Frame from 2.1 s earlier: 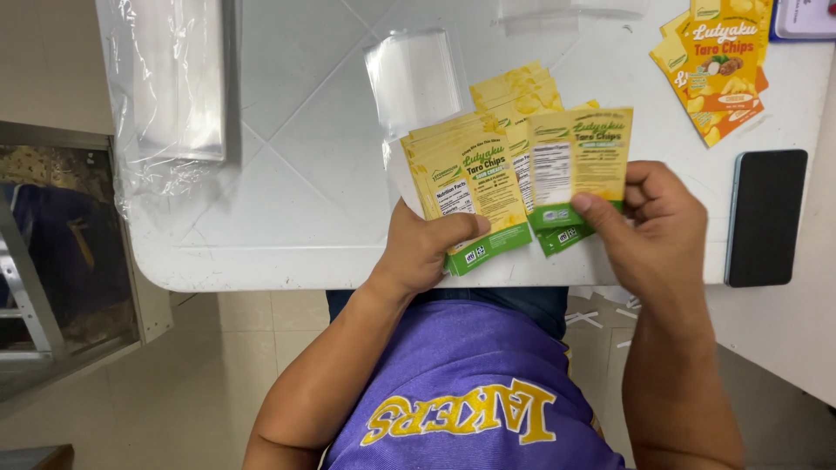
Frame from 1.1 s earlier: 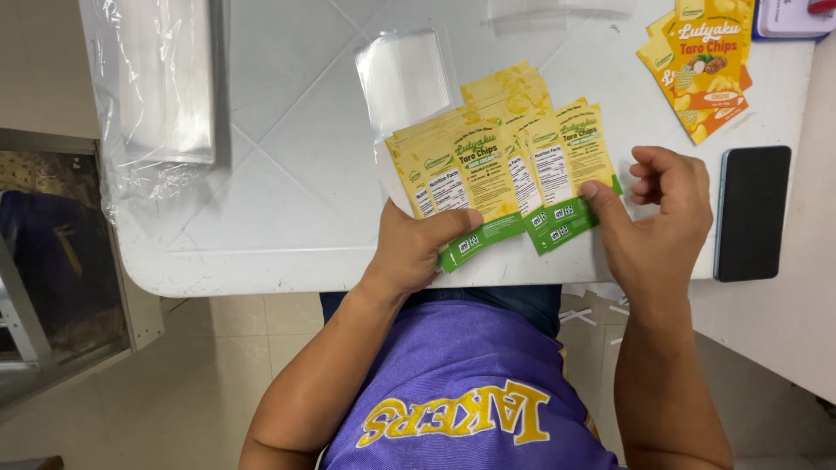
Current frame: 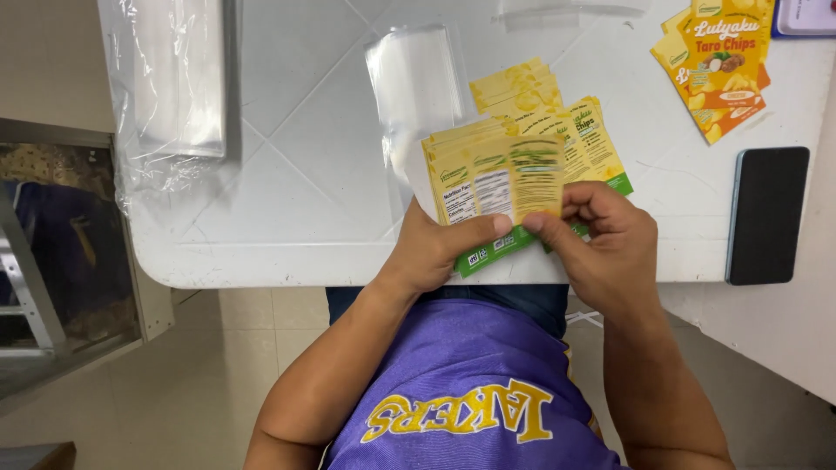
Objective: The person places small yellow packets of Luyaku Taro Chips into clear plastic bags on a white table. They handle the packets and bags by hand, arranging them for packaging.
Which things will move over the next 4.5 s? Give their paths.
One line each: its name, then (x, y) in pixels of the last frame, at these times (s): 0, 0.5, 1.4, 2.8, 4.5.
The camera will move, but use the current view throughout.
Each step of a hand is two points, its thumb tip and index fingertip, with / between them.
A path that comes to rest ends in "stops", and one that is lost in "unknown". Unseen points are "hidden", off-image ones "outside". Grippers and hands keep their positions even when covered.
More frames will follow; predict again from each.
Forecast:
fanned bunch of yellow-green labels: (473, 193) (482, 192) (484, 193) (490, 203) hidden
yellow-green nutrition label: (517, 192) (590, 163) (580, 157) hidden hidden
left hand: (517, 222)/(508, 169) (510, 221)/(500, 162) (534, 221)/(520, 174) (500, 306)/(522, 177) outside
right hand: (526, 217)/(544, 197) (543, 229)/(580, 182) (524, 221)/(548, 192) (497, 262)/(488, 226) (706, 143)/(721, 132)

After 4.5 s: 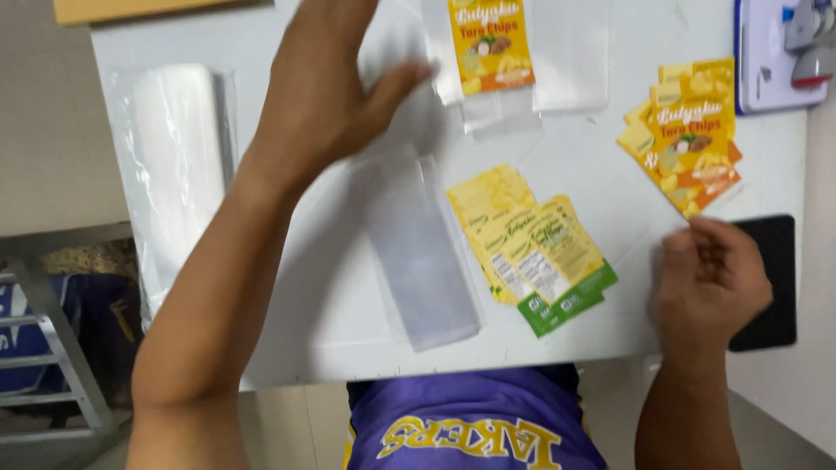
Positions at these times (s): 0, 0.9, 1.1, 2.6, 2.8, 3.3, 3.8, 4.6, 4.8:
pile of yellow-green nutrition labels: (551, 265) (514, 298) (519, 314) (584, 390) (568, 429) stops
stack of yellow Taro Chips front labels: (494, 209) (494, 209) (494, 209) (404, 268) (507, 308) (526, 286) (538, 291) (533, 298) (529, 298)
small stack of clear plastic bags: (418, 253) (411, 274) (411, 290) (366, 414) (366, 414) (386, 297) (335, 286) (348, 273) (347, 276)
left hand: (427, 66)/outside (440, 294)/(388, 235) (438, 294)/(384, 238) (357, 269)/(372, 250) (479, 291)/(492, 281) (469, 296)/(428, 246) (381, 305)/(345, 261) (338, 296)/(307, 267) (317, 297)/(306, 283)
right hand: (681, 232)/(695, 220) (495, 282)/(533, 245) (506, 289)/(538, 247) (602, 285)/(654, 260) (513, 317)/(522, 281) (544, 284)/(558, 242) (564, 275)/(578, 234) (586, 253)/(613, 226) (603, 248)/(621, 251)

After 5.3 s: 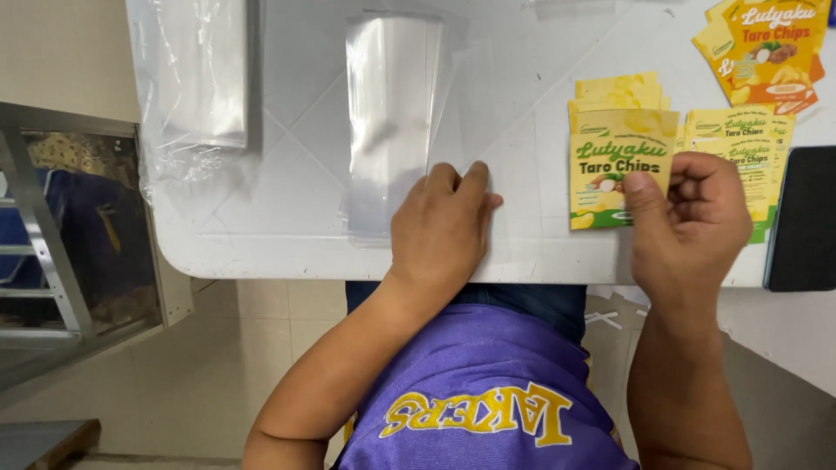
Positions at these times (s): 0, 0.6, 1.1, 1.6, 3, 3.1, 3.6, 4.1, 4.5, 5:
single yellow Taro Chips front label: (622, 170) (555, 193) (501, 212) (494, 218) (488, 222) (488, 222) (488, 223) (485, 245) (483, 227) (477, 225)
left hand: (491, 196)/(478, 175) (523, 199)/(514, 197) (512, 201)/(519, 199) (531, 211)/(511, 218) (521, 217)/(498, 234) (522, 216)/(498, 234) (519, 217)/(495, 234) (519, 246)/(495, 261) (515, 223)/(495, 240) (510, 228)/(489, 236)
right hand: (632, 173)/(663, 170) (555, 202)/(578, 179) (559, 199)/(574, 173) (551, 214)/(574, 191) (536, 223)/(558, 209) (533, 222)/(558, 209) (529, 218)/(551, 202) (537, 247)/(565, 229) (528, 225)/(555, 210) (528, 226)/(571, 193)

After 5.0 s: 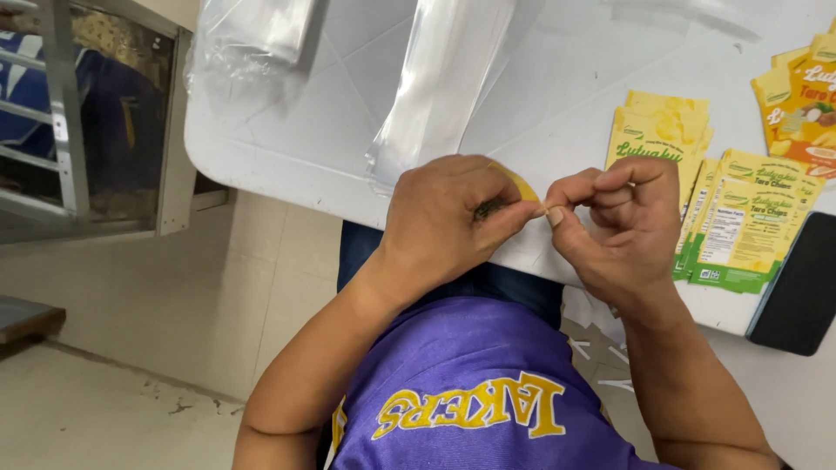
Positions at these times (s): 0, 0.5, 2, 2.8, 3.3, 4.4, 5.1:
single yellow Taro Chips front label: (504, 193) (524, 156) (555, 174) (541, 164) (543, 145) (545, 137) (545, 137)
left hand: (537, 201)/(514, 205) (528, 221)/(533, 209) (570, 145)/(566, 127) (524, 171)/(529, 156) (514, 152)/(534, 127) (516, 159)/(518, 144) (513, 157)/(511, 151)
right hand: (550, 209)/(601, 186) (550, 207)/(594, 207) (572, 171)/(559, 191) (552, 180)/(563, 187) (556, 164)/(570, 179) stops

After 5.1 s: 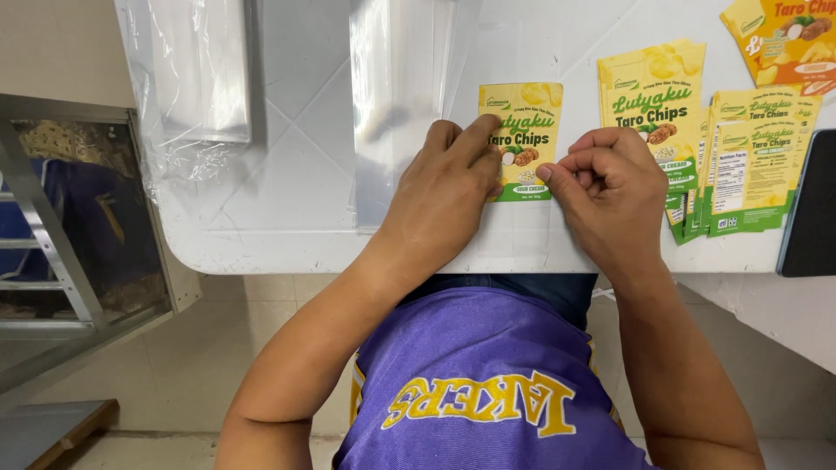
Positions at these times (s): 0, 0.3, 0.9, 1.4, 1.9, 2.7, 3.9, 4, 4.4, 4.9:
left hand: (492, 171)/(488, 164) (498, 180)/(490, 161) (495, 178)/(505, 154) (493, 178)/(502, 154) (501, 189)/(506, 153) (506, 185)/(509, 151) (502, 187)/(507, 150) (504, 186)/(509, 149) (494, 174)/(511, 137) (498, 173)/(508, 140)
right hand: (541, 164)/(558, 170) (544, 162)/(561, 169) (544, 162)/(560, 167) (544, 161)/(560, 168) (544, 161)/(560, 168) (544, 163)/(559, 168) (546, 161)/(560, 166) (548, 156)/(560, 162) (532, 117)/(565, 101) (537, 89)/(576, 92)

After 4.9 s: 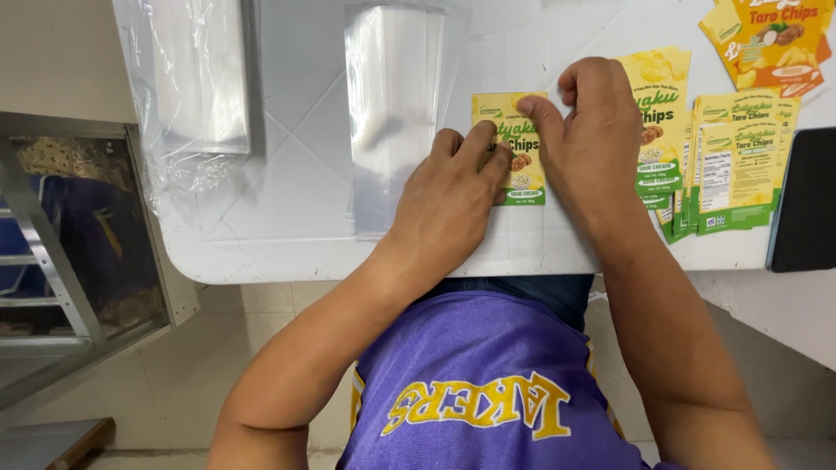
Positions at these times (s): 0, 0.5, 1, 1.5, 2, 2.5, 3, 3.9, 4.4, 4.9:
single yellow Taro Chips front label: (509, 148) (507, 149) (521, 127) (496, 146) (506, 148) stops
white label backing paper: hidden hidden (527, 143) (414, 312) (401, 214) (426, 49) outside (27, 203) (216, 268) (288, 293)
left hand: (492, 179)/(500, 146) (493, 188)/(499, 157) (519, 145)/(467, 65) (383, 326)/(360, 260) (367, 230)/(371, 207) (402, 151)/(376, 93) outside (17, 231)/outside (261, 271)/(256, 270) (278, 303)/(268, 301)
right hand: (527, 96)/(564, 99) (537, 98)/(528, 97) (525, 119)/(513, 105) (466, 211)/(519, 115) (455, 213)/(459, 128) (463, 221)/(469, 163) (472, 217)/(484, 169) (468, 218)/(475, 167) stops

